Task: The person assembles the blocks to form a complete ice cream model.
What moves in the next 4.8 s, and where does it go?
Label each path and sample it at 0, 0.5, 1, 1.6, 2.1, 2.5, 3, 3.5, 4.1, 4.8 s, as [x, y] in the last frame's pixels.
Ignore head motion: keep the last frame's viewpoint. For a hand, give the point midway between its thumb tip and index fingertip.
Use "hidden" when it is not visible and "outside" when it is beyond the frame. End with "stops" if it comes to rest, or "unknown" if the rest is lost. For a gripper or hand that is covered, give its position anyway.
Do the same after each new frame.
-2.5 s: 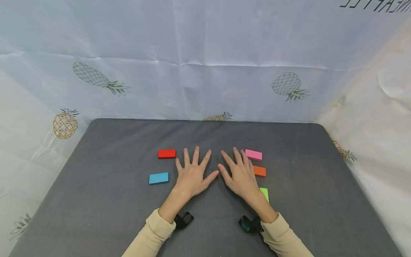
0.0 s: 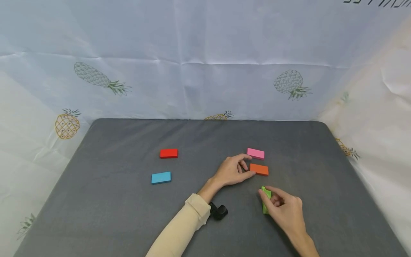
orange block: [259, 170] [259, 170] [259, 170] [256, 169] [256, 169] [253, 169] [249, 170] [245, 172] [231, 170] [224, 170]
lime green block: [266, 200] [266, 200] [266, 200] [266, 199] [266, 198] [265, 198] [261, 198] [254, 197] [245, 198] [238, 196]
left hand: [254, 168] [255, 169] [256, 169] [254, 170] [255, 171] [252, 171] [248, 174] [243, 174] [230, 173] [222, 174]
right hand: [262, 193] [266, 196] [266, 199] [266, 198] [265, 197] [264, 197] [259, 196] [253, 196] [243, 196] [234, 195]

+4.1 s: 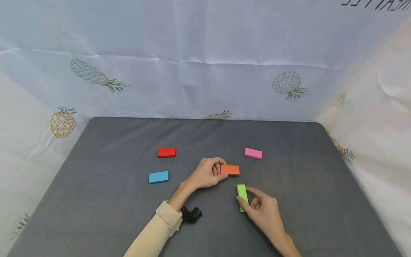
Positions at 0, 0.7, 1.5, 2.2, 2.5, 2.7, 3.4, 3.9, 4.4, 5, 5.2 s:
orange block: [230, 170] [222, 170] [217, 170] stops
lime green block: [243, 198] [236, 196] [224, 194] [218, 190] stops
left hand: [228, 172] [220, 173] [214, 173] [212, 174] stops
right hand: [240, 196] [232, 195] [221, 193] [215, 188] stops

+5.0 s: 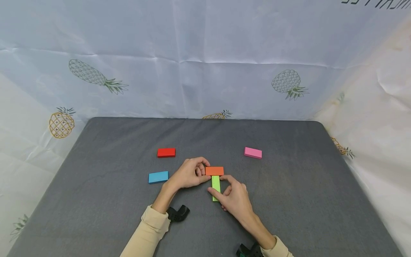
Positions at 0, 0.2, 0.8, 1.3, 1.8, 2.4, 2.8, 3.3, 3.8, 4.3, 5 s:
right hand: [213, 186] [213, 186] [215, 185] [234, 172] [251, 162] [257, 158] stops

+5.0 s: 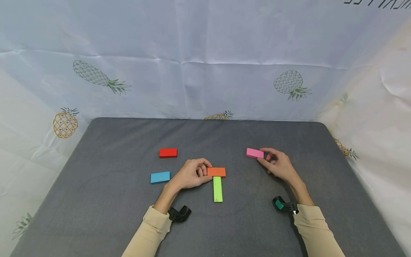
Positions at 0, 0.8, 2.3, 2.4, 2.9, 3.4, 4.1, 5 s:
pink block: [255, 153] [255, 153] [255, 153] [255, 153] [252, 153] [245, 155] [236, 155] [226, 157]
right hand: [261, 156] [260, 157] [260, 157] [259, 157] [256, 157] [250, 158] [240, 159] [230, 160]

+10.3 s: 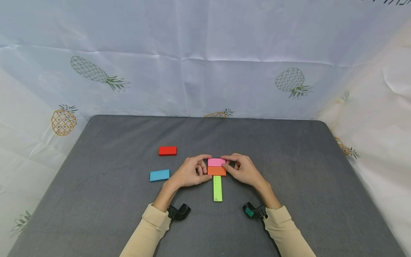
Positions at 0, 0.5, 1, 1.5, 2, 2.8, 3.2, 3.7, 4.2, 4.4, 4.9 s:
left hand: [211, 169] [212, 169] [212, 169] [212, 169] [212, 169] [205, 179] [199, 185] [183, 191] [157, 183] [151, 180] [150, 177]

